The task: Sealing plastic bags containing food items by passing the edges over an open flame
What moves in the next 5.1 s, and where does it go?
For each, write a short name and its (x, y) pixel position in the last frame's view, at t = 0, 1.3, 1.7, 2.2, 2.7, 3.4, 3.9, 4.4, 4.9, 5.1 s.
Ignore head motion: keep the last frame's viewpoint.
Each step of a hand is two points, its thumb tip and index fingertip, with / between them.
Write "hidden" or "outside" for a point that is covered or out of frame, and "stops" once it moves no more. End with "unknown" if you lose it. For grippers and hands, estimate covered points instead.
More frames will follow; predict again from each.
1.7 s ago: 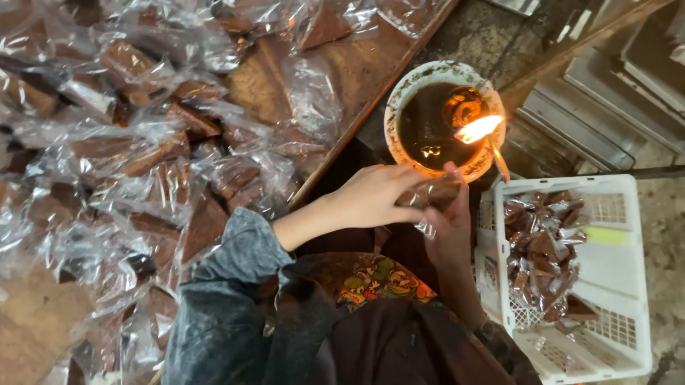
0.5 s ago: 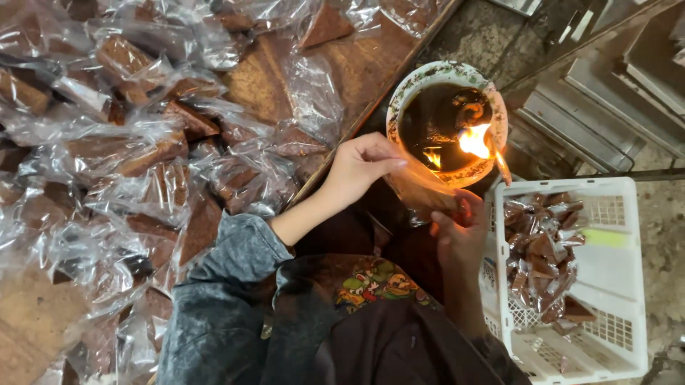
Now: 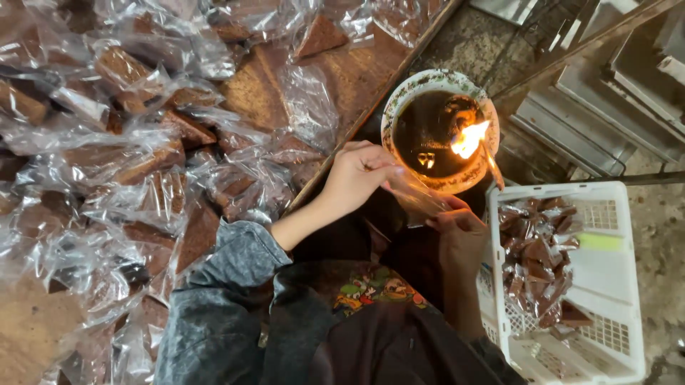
bagged brown food wedge: (417, 200) (457, 232) (418, 243) (466, 222) (449, 201) (440, 222) (424, 194) (439, 209) (566, 265) (566, 265)
left hand: (403, 172)/(400, 164) (413, 249)/(422, 239) (412, 264)/(417, 256) (430, 306)/(426, 304) (430, 287)/(426, 286) (424, 215)/(430, 235) (412, 180)/(415, 176) (419, 187)/(422, 181) (290, 176)/(270, 141) (283, 148)/(278, 141)
right hand: (440, 213)/(443, 222) (497, 218)/(512, 235) (408, 247)/(418, 218) (481, 208)/(481, 204) (476, 173)/(469, 182) (482, 192)/(472, 205) (426, 201)/(448, 213) (450, 223)/(469, 203) (508, 231)/(498, 213) (482, 228)/(471, 207)

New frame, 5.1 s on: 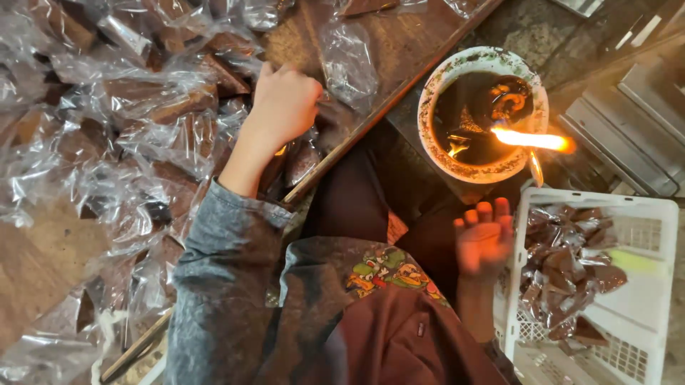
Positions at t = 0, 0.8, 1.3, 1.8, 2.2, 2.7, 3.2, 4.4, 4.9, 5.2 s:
bagged brown food wedge: (330, 113) (441, 197) (391, 189) (431, 191) (439, 188) (449, 190) (458, 198) (480, 185) (439, 172) (470, 198)
left hand: (313, 110)/(309, 102) (414, 215)/(426, 160) (403, 146)/(383, 130) (400, 166)/(403, 159) (410, 178)/(412, 164) (414, 168)/(409, 172) (413, 217)/(423, 193) (451, 224)/(451, 236) (441, 151)/(438, 152) (448, 172)/(455, 163)
right hand: (508, 224)/(502, 200) (439, 208)/(457, 184) (412, 207)/(411, 196) (464, 203)/(461, 212) (477, 198)/(466, 213) (467, 204)/(472, 208) (496, 185)/(510, 201) (493, 166)/(489, 174) (449, 182)/(449, 195) (498, 190)/(486, 181)

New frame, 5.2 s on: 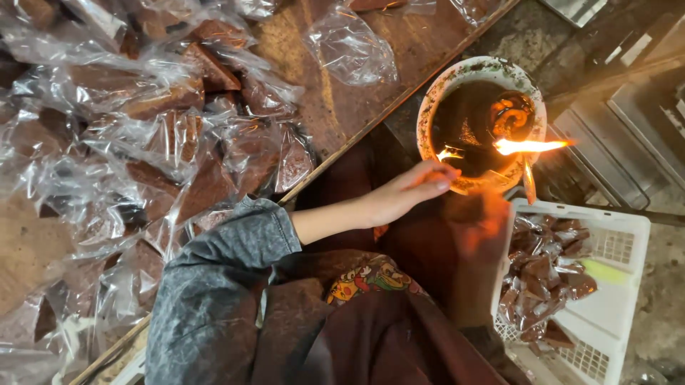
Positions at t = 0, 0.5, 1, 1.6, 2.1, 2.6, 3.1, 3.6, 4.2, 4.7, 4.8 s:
bagged brown food wedge: (268, 96) (251, 90) (362, 110) (431, 184) (423, 185) (437, 180) (441, 185) (455, 224) (472, 204) (466, 207) (450, 217)
left hand: (448, 182)/(455, 172) (253, 78)/(252, 71) (357, 119)/(369, 118) (411, 150)/(395, 150) (412, 162)/(409, 165) (421, 172)/(424, 144) (421, 169)/(409, 174) (415, 249)/(425, 234) (440, 252)/(459, 242) (442, 227)/(435, 241) (437, 200)/(429, 226)
right hand: (494, 201)/(482, 190) (536, 218)/(526, 188) (416, 217)/(443, 179) (440, 201)/(450, 193) (443, 202)/(448, 202) (473, 201)/(465, 211) (458, 208)/(469, 213) (494, 199)/(508, 221) (494, 195)/(514, 182) (496, 187)/(498, 188) (472, 202)/(467, 208)

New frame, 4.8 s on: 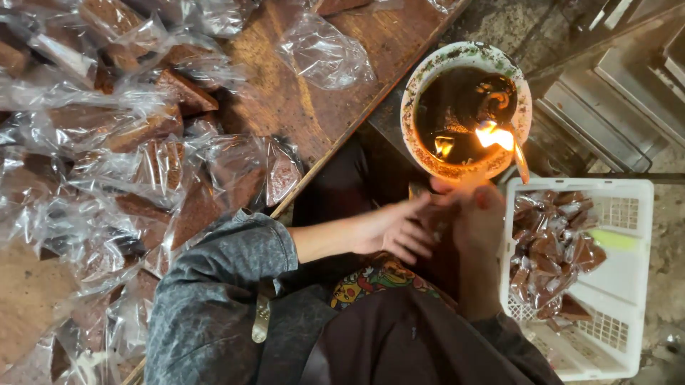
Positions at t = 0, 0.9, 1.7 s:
bagged brown food wedge: (441, 207) (629, 278) (583, 256)
left hand: (425, 193)/(424, 218) (401, 142)/(404, 111) (177, 28)/outside
right hand: (461, 189)/(457, 195) (614, 214)/(629, 193) (539, 200)/(534, 184)

